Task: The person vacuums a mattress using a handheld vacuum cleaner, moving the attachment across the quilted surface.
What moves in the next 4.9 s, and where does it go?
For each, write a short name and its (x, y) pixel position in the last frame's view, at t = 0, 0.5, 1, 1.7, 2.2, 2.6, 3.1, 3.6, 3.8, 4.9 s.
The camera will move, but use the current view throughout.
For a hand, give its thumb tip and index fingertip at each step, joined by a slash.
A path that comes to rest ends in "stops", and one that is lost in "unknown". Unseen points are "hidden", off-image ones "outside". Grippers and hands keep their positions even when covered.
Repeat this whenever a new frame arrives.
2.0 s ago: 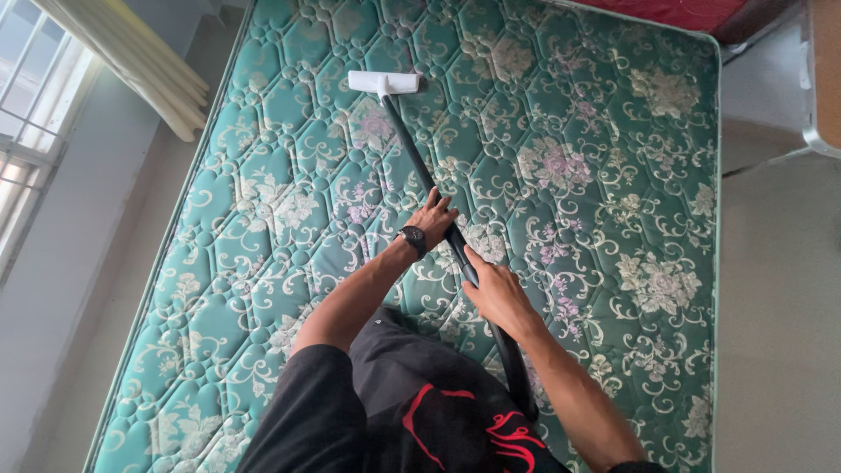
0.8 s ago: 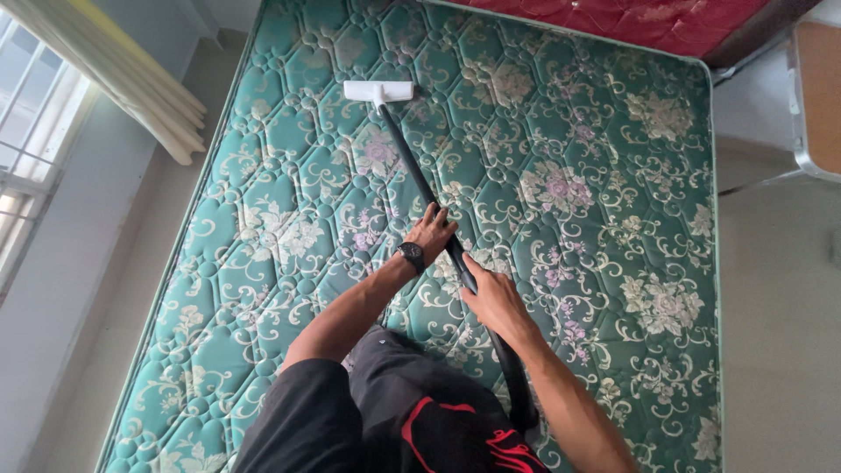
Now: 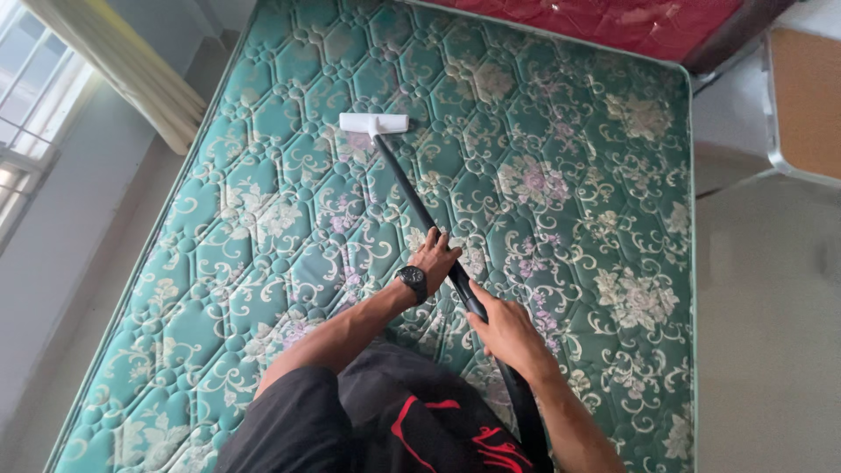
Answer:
vacuum cleaner with black wand and white nozzle: (442, 244) (418, 196) (392, 150) (389, 174) (410, 192) (421, 196) (433, 187) (437, 170) (452, 195) (448, 168)
left hand: (446, 264)/(457, 254) (425, 217)/(434, 207) (403, 180)/(416, 173) (408, 240)/(422, 248) (435, 264)/(445, 281) (419, 198)/(410, 218) (433, 186)/(433, 201) (438, 172)/(432, 178) (455, 202)/(448, 211) (452, 169)/(445, 171)
right hand: (470, 315)/(473, 279) (431, 252)/(441, 224) (392, 205)/(403, 177) (411, 221)/(415, 223) (406, 196)/(415, 183) (427, 200)/(423, 207) (460, 244)/(466, 220) (461, 222)/(467, 201) (484, 259)/(488, 235) (465, 208)/(473, 193)

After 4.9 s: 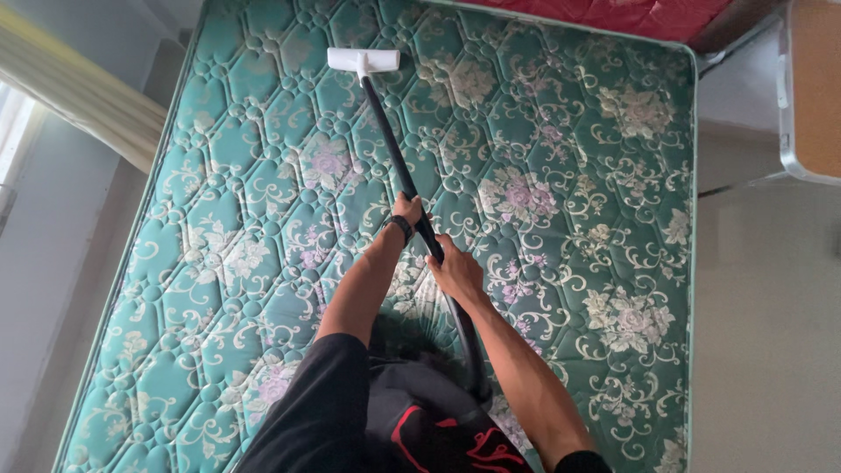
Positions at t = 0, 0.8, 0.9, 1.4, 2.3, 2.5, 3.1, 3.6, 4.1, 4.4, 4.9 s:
vacuum cleaner with black wand and white nozzle: (413, 200) (416, 206) (412, 191) (403, 145) (412, 164) (420, 174) (426, 191) (435, 175) (427, 161) (436, 186) (441, 171)
left hand: (421, 193)/(414, 194) (431, 222)/(407, 197) (426, 209)/(405, 185) (420, 165)/(398, 136) (427, 188)/(405, 162) (434, 197)/(413, 169) (436, 202)/(417, 187) (442, 183)/(425, 170) (438, 177)/(422, 164) (450, 205)/(430, 189) (454, 182)/(429, 158)
right hand: (428, 257)/(438, 236) (434, 278)/(445, 257) (426, 263)/(438, 244) (410, 210)/(423, 193) (406, 232)/(428, 234) (412, 238)/(435, 239) (429, 271)/(448, 251) (438, 235)/(446, 234) (425, 228)/(439, 230) (437, 259)/(457, 248) (441, 236)/(457, 204)

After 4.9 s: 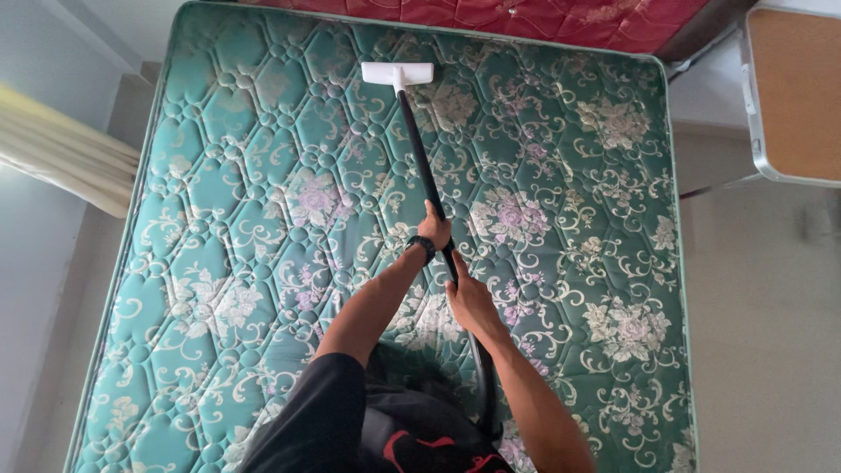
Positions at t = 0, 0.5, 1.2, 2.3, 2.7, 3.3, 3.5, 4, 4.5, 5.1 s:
vacuum cleaner with black wand and white nozzle: (438, 210) (423, 172) (411, 159) (363, 152) (348, 139) (386, 198) (391, 210) (377, 200) (330, 166) (307, 159)
left hand: (450, 216)/(422, 193) (436, 182)/(410, 162) (429, 168)/(402, 147) (386, 162)/(356, 144) (371, 147)/(344, 131) (401, 203)/(371, 185) (406, 215)/(380, 200) (390, 200)/(363, 185) (352, 176)/(323, 155) (331, 170)/(306, 151)
right hand: (447, 282)/(460, 248) (431, 236)/(442, 205) (415, 220)/(426, 187) (370, 210)/(376, 174) (356, 193)/(362, 161) (406, 265)/(409, 228) (418, 279)/(419, 241) (401, 261)/(400, 227) (349, 228)/(351, 193) (326, 225)/(330, 191)

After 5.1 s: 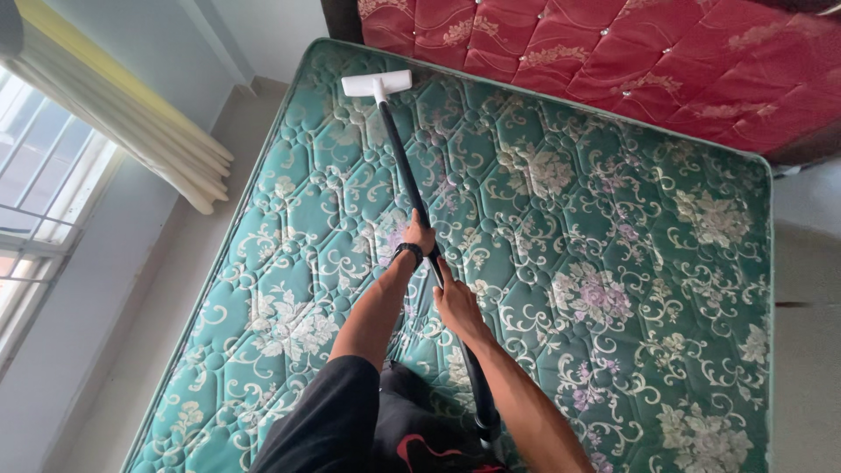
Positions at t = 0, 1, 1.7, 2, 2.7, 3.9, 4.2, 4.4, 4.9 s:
vacuum cleaner with black wand and white nozzle: (422, 217) (428, 246) (395, 202) (407, 226) (435, 309) (359, 252) (349, 228) (353, 232) (367, 283)
left hand: (436, 227)/(414, 204) (441, 249)/(440, 238) (422, 230)/(412, 208) (433, 243)/(418, 220) (456, 316)/(440, 293) (390, 278)/(382, 258) (380, 260)/(369, 240) (382, 263)/(374, 243) (395, 300)/(384, 272)
right hand: (435, 289)/(445, 257) (450, 315)/(454, 277) (415, 277)/(420, 242) (432, 301)/(434, 262) (478, 397)/(476, 356) (377, 343)/(380, 301) (366, 321)/(370, 284) (369, 325)/(373, 284) (388, 378)/(393, 334)

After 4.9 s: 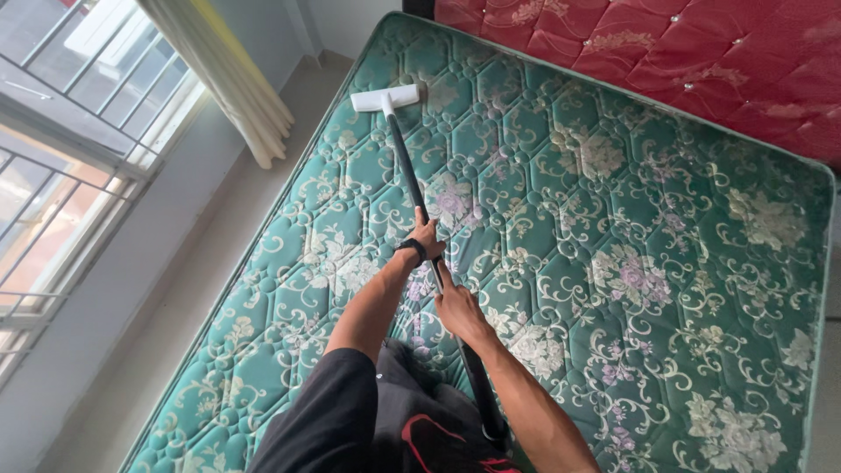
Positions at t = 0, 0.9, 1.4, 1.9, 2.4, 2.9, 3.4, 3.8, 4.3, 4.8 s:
vacuum cleaner with black wand and white nozzle: (423, 218) (418, 233) (388, 212) (366, 200) (366, 212) (382, 261) (393, 307) (383, 290) (350, 243) (335, 212)
left hand: (443, 245)/(435, 219) (444, 259)/(435, 243) (418, 238)/(412, 222) (392, 229)/(389, 209) (386, 243)/(383, 227) (404, 282)/(398, 262) (418, 326)/(410, 299) (411, 311)/(403, 286) (379, 275)/(376, 253) (359, 246)/(360, 229)
right hand: (437, 296)/(446, 259) (429, 317)/(438, 276) (387, 287)/(398, 251) (353, 269)/(367, 234) (354, 289)/(370, 258) (375, 343)/(389, 305) (392, 413)/(406, 368) (381, 389)/(393, 346) (334, 332)/(351, 294) (314, 292)/(334, 258)

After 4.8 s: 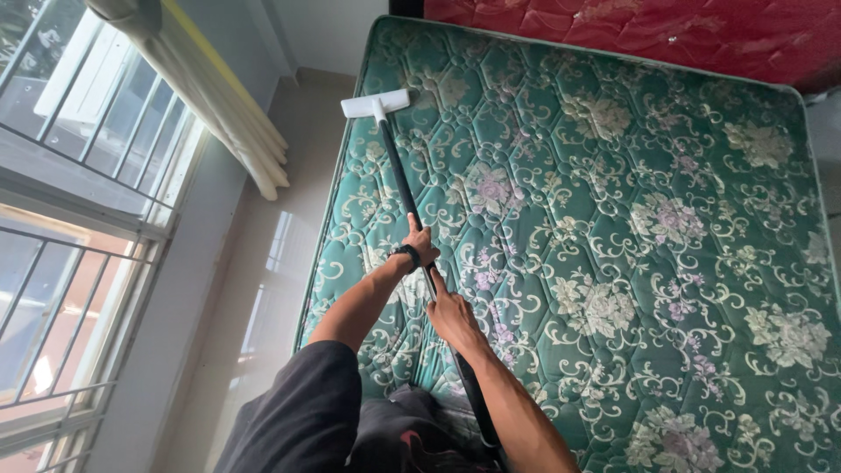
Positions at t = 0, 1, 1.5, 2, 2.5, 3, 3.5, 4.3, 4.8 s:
vacuum cleaner with black wand and white nozzle: (415, 223) (443, 271) (464, 321) (469, 330) (451, 305) (413, 277) (392, 292) (442, 380) (466, 384)
left hand: (436, 252)/(429, 235) (461, 288)/(446, 266) (479, 330)/(462, 311) (485, 341)/(466, 323) (481, 323)/(466, 304) (444, 304)/(434, 283) (421, 318)/(414, 291) (466, 403)/(456, 371) (483, 394)/(473, 365)
right hand: (432, 303)/(440, 266) (471, 355)/(477, 314) (508, 415)/(507, 370) (519, 431)/(517, 383) (500, 403)/(498, 360) (440, 381)/(442, 338) (402, 394)/(412, 351) outside/(479, 457) outside/(511, 458)

